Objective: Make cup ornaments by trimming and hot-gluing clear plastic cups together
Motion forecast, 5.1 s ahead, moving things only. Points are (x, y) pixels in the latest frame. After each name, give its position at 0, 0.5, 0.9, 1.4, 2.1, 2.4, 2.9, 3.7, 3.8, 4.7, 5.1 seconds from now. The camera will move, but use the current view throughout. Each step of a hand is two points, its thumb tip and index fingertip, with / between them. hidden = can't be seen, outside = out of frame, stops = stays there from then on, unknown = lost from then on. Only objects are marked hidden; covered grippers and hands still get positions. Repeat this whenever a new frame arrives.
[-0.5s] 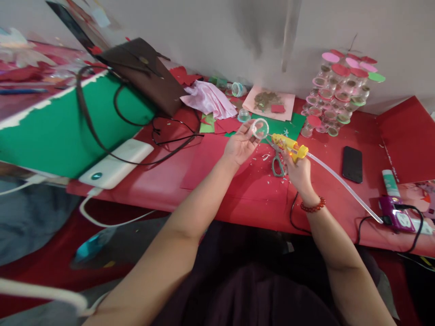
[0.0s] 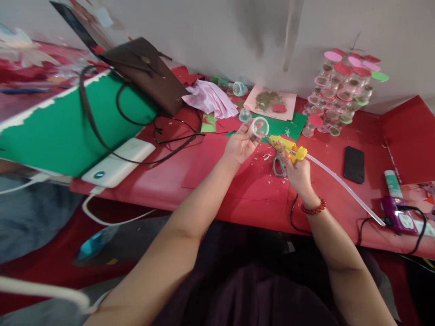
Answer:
right hand: (279, 151)/(285, 166) (279, 152)/(285, 168) (276, 154)/(282, 167) (275, 154)/(283, 171) (280, 151)/(285, 164) (283, 150)/(284, 161) (286, 150)/(285, 160) (283, 150)/(286, 163) (283, 150)/(288, 164) (281, 150)/(284, 162) (285, 150)/(286, 153)

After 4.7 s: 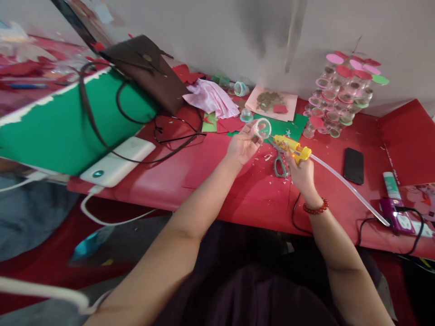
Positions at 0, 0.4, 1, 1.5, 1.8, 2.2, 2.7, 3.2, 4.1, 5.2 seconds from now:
clear plastic cup: (262, 129) (259, 128) (244, 121) (253, 126) (255, 126) (262, 130) (265, 133) (262, 134) (264, 136) (229, 119)
yellow hot glue gun: (292, 147) (294, 147) (314, 155) (315, 159) stops
small red paper square: hidden hidden (287, 144) (287, 144) (288, 137) (290, 130) (273, 129) (271, 128) (272, 129) (237, 121)
left hand: (255, 130)/(255, 117) (253, 129)/(253, 114) (239, 120)/(243, 116) (249, 124)/(253, 119) (251, 124)/(254, 121) (256, 127)/(257, 125) (261, 129)/(259, 126) (261, 130)/(258, 123) (263, 128)/(260, 117) (228, 117)/(229, 111)
right hand: (283, 151)/(285, 163) (287, 151)/(287, 154) (318, 166)/(321, 158) (291, 150)/(293, 141) (291, 143)/(292, 139) (290, 136)/(290, 145) (279, 147)/(270, 132) (275, 150)/(262, 133) (279, 148)/(267, 133) (283, 147)/(278, 146)

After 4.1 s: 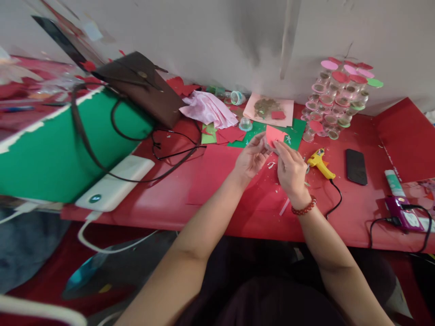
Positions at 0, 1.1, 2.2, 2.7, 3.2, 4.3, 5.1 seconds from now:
clear plastic cup: (268, 145) (232, 132) (227, 169) stops
small red paper square: (275, 137) (240, 132) (228, 172) (228, 172) (228, 172) (228, 172) (229, 169)
left hand: (265, 137)/(261, 126) (230, 129)/(231, 122) (248, 143)/(248, 128) (250, 144)/(250, 129) (244, 127)/(243, 114) (238, 136)/(230, 122) (229, 166)/(232, 157)
right hand: (283, 156)/(269, 141) (286, 153)/(281, 152) (283, 149)/(282, 157) (282, 151)/(278, 149) (283, 149)/(281, 154) (281, 151)/(278, 155) (283, 149)/(278, 150)

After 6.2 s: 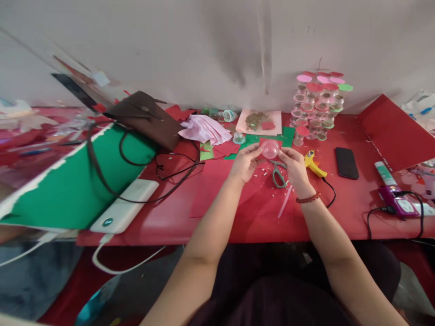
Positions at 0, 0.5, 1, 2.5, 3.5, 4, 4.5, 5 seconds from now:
clear plastic cup: (270, 149) (270, 151) (268, 150) (273, 160) (270, 163) (270, 156) (273, 151) (276, 151)
small red paper square: (271, 148) (271, 149) (269, 149) (273, 158) (269, 162) (270, 154) (273, 150) (277, 149)
left hand: (265, 148)/(264, 145) (269, 150)/(267, 144) (265, 149)/(260, 145) (271, 154)/(270, 155) (271, 155)/(272, 156) (270, 152)/(268, 152) (270, 156)/(270, 147) (271, 157)/(270, 149)

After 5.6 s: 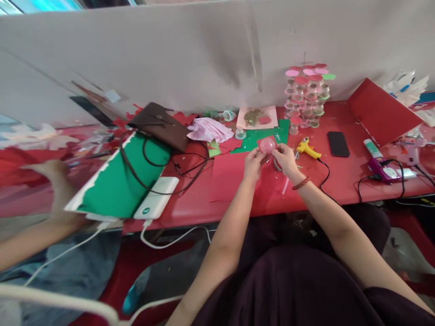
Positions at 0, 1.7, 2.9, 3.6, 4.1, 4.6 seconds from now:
clear plastic cup: (268, 145) (274, 165) (268, 175) (270, 176) (272, 171) (269, 170)
small red paper square: (267, 143) (274, 163) (268, 174) (270, 175) (272, 171) (269, 170)
left hand: (268, 151)/(265, 149) (273, 170)/(267, 160) (273, 179)/(269, 174) (274, 180)/(271, 174) (266, 170)/(265, 172) (263, 168)/(261, 170)
right hand: (272, 151)/(273, 151) (280, 170)/(283, 174) (276, 169)/(280, 180) (278, 170)/(284, 179) (279, 170)/(278, 174) (277, 171)/(278, 174)

